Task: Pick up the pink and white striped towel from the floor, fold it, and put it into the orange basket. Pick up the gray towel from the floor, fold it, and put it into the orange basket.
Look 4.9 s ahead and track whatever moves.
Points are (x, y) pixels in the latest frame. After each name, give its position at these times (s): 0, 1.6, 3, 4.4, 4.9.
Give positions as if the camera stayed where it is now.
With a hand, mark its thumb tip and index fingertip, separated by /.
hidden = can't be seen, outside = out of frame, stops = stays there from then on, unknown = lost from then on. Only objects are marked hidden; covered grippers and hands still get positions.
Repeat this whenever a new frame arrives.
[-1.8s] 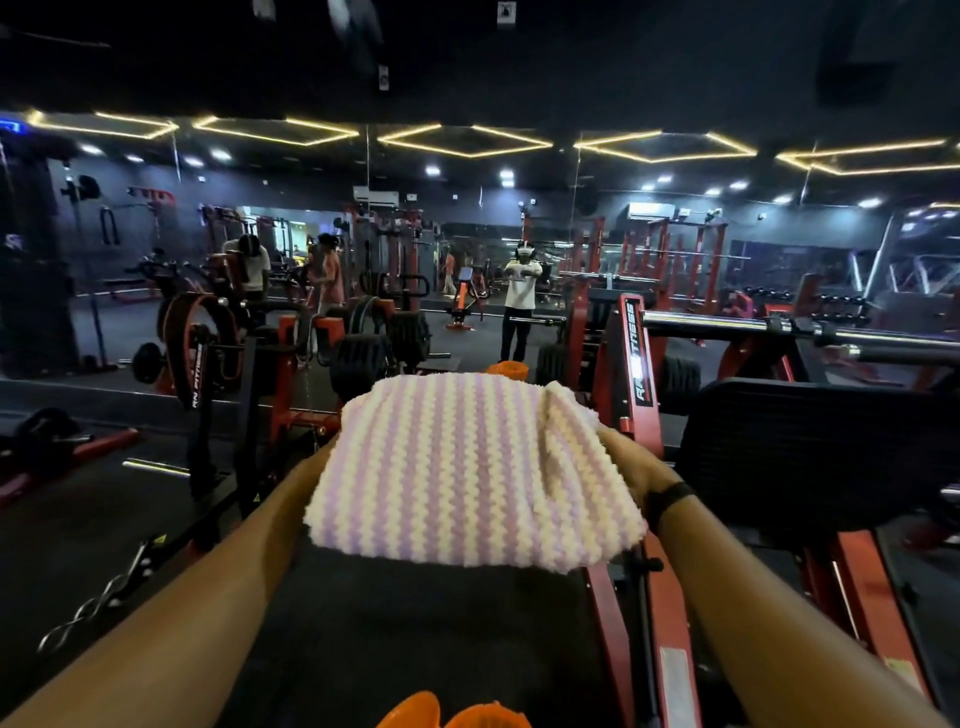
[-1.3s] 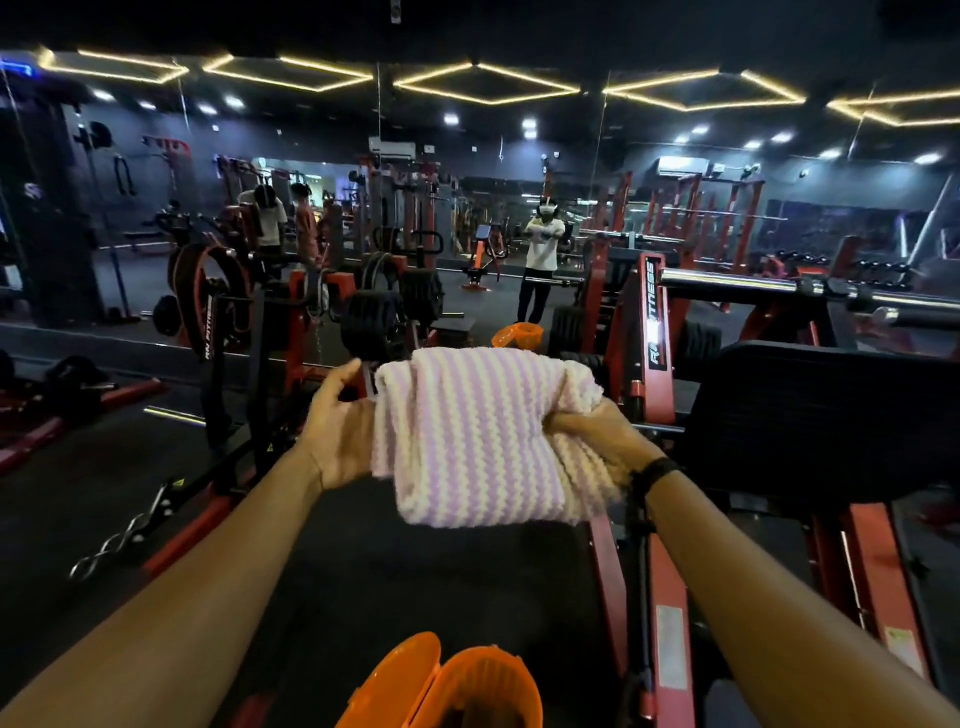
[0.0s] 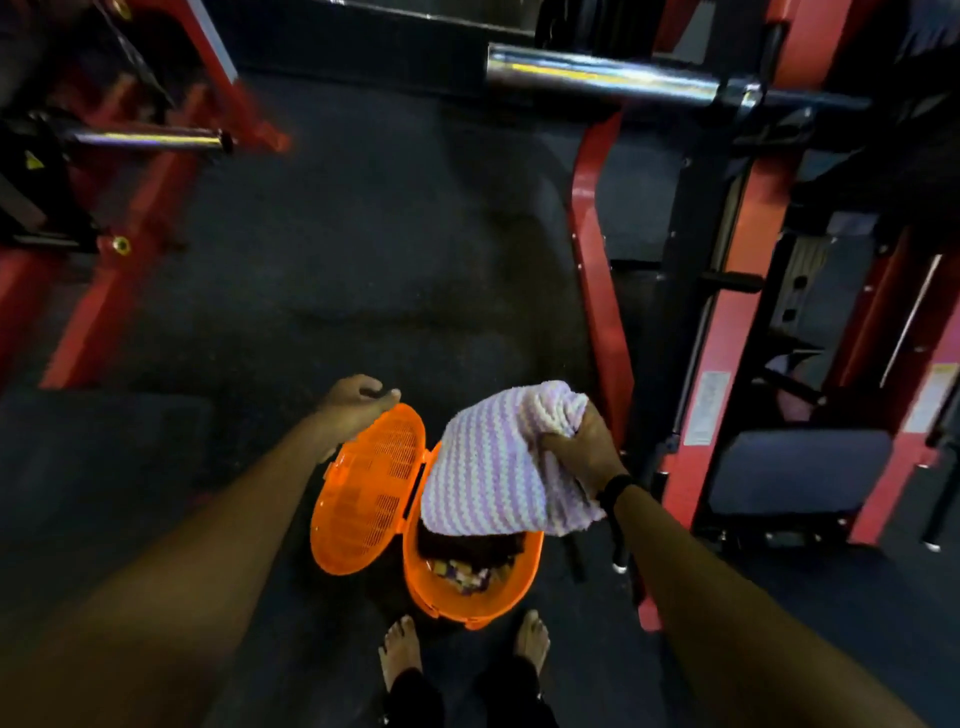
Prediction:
pink and white striped towel: (502, 462) (482, 488) hidden hidden hidden
left hand: (401, 390)/(387, 386) (467, 507)/(479, 453) unknown
right hand: (532, 439)/(551, 421) (496, 503)/(494, 460) unknown

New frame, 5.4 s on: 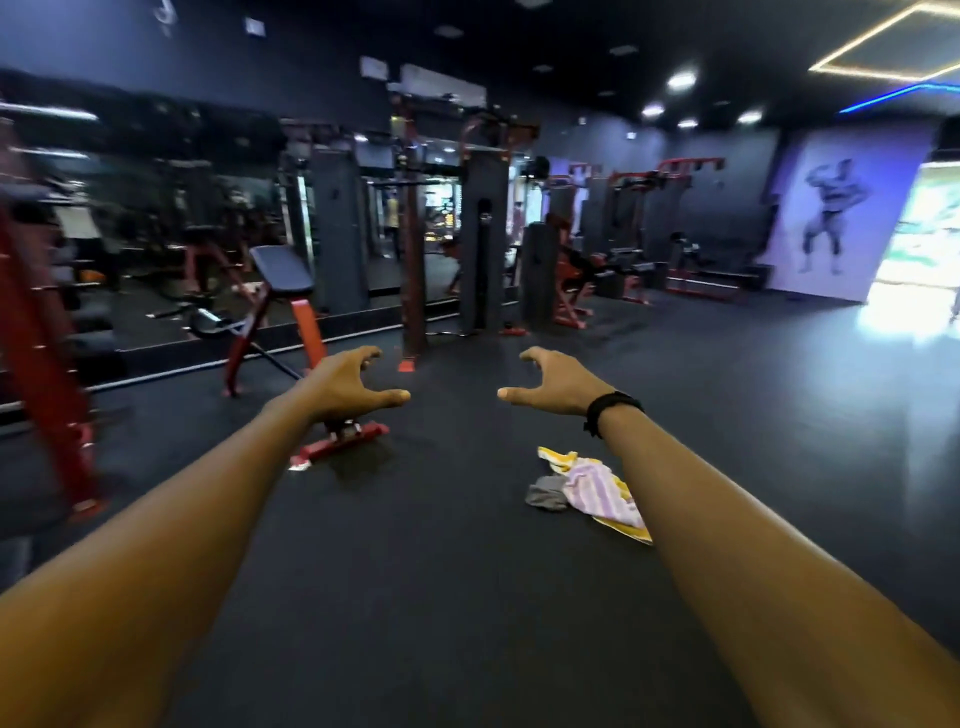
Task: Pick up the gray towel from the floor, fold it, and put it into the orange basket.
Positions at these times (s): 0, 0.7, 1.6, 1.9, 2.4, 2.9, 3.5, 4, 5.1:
left hand: (404, 393)/(375, 351) (234, 355)/(185, 333) outside outside outside unknown
right hand: (495, 392)/(519, 354) (322, 340)/(332, 315) outside outside outside outside unknown

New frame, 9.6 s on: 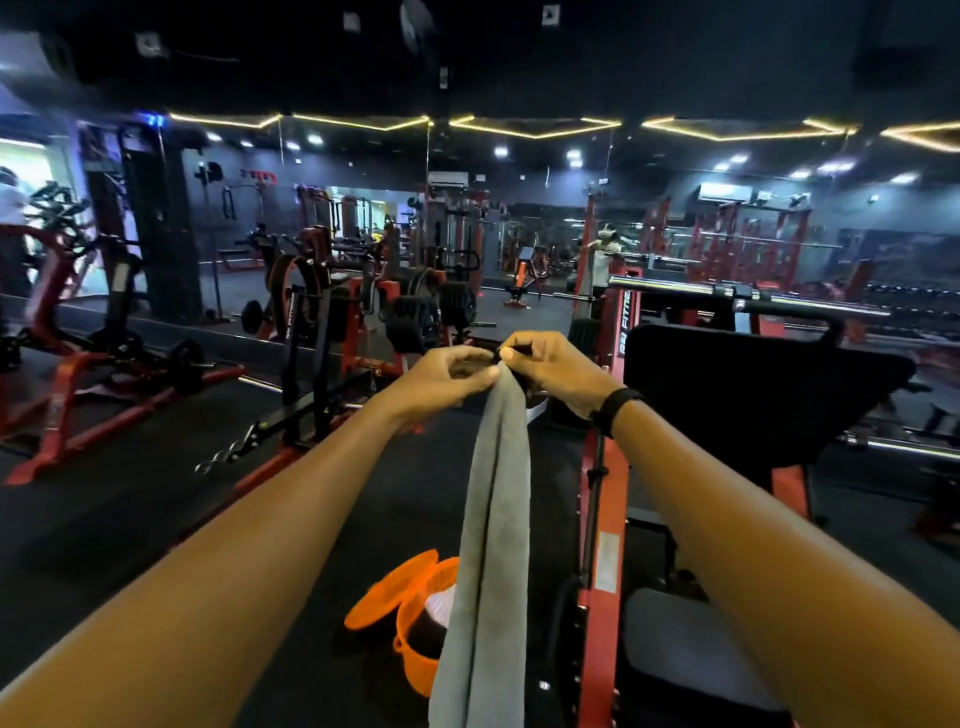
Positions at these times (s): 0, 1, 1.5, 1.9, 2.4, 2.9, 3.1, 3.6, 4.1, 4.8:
gray towel with black trim: (489, 555) (457, 390) (451, 360) (445, 365) (451, 355) (457, 346) (451, 352) (440, 352) (456, 343) (460, 348)
left hand: (498, 375)/(496, 365) (471, 311)/(467, 307) (417, 316)/(401, 318) (443, 296)/(444, 296) (467, 277)/(466, 283) (433, 240)/(438, 249) (429, 254)/(430, 260) (439, 275)/(432, 277) (421, 318)/(417, 320) (441, 274)/(439, 269)
right hand: (503, 353)/(503, 368) (491, 303)/(501, 303) (523, 270)/(523, 277) (483, 280)/(482, 279) (467, 305)/(474, 294) (502, 352)/(507, 347) (487, 322)/(494, 325) (452, 272)/(458, 279) (474, 280)/(472, 279) (523, 277)/(527, 271)

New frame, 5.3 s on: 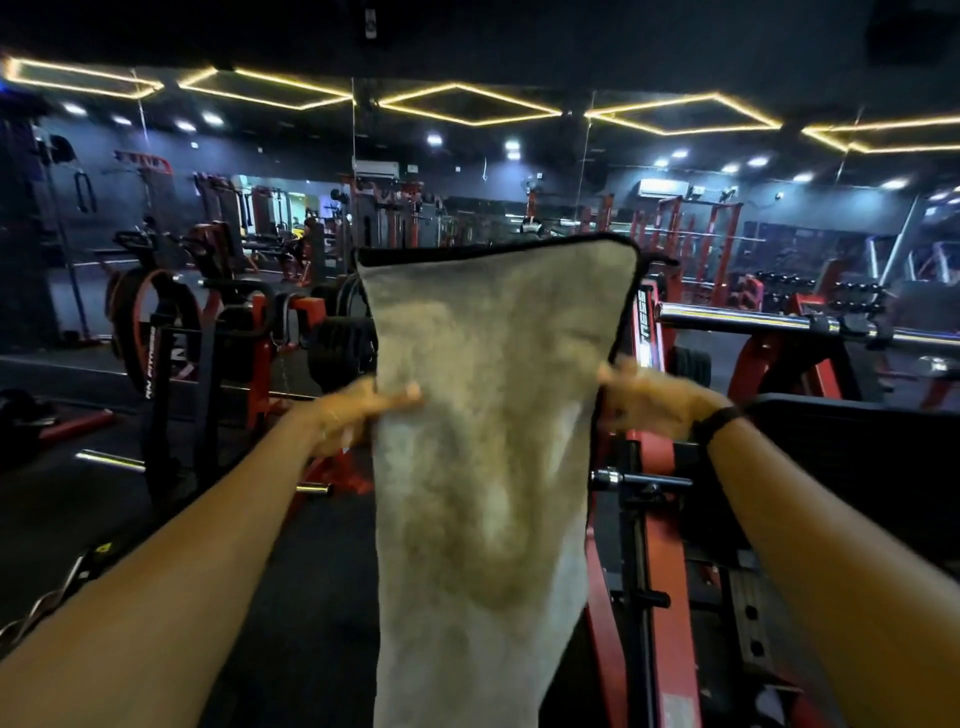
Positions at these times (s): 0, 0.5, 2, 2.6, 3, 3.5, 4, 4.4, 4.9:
gray towel with black trim: (483, 473) (462, 563) (441, 563) (475, 548) (463, 581) (486, 462) (463, 465) (465, 479) (467, 520)
left hand: (422, 396)/(423, 392) (425, 439)/(427, 433) (371, 375)/(366, 371) (381, 421)/(364, 411) (393, 455)/(382, 455) (400, 397)/(399, 403) (386, 377)/(373, 364) (389, 401)/(381, 357) (382, 466)/(374, 457)
right hand: (593, 378)/(579, 373) (557, 414)/(547, 414) (561, 400)/(554, 377) (572, 424)/(586, 394) (589, 477)/(610, 474) (577, 397)/(568, 404) (586, 377)/(574, 378) (569, 406)/(564, 383) (574, 468)/(575, 458)

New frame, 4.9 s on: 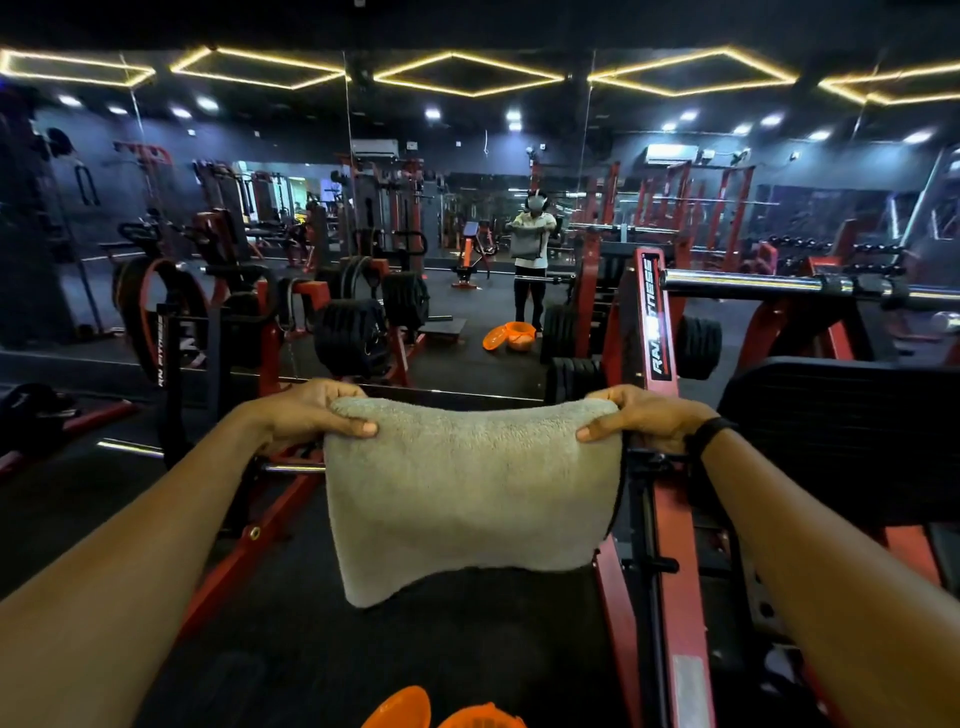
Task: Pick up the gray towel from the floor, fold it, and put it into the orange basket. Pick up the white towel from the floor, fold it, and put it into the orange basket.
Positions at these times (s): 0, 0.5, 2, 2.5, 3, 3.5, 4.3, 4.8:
gray towel with black trim: (470, 488) (475, 486) (500, 562) outside outside outside hidden hidden
left hand: (381, 436)/(373, 429) (474, 343)/(463, 346) (382, 482)/(369, 491) (377, 637)/(370, 645) (365, 674)/(360, 677) (402, 528)/(393, 522) (534, 425)/(514, 391) unknown
right hand: (572, 433)/(574, 423) (460, 381)/(471, 353) (490, 526)/(500, 531) (478, 690)/(500, 703) outside (504, 539)/(527, 523) (801, 457)/(848, 423) unknown

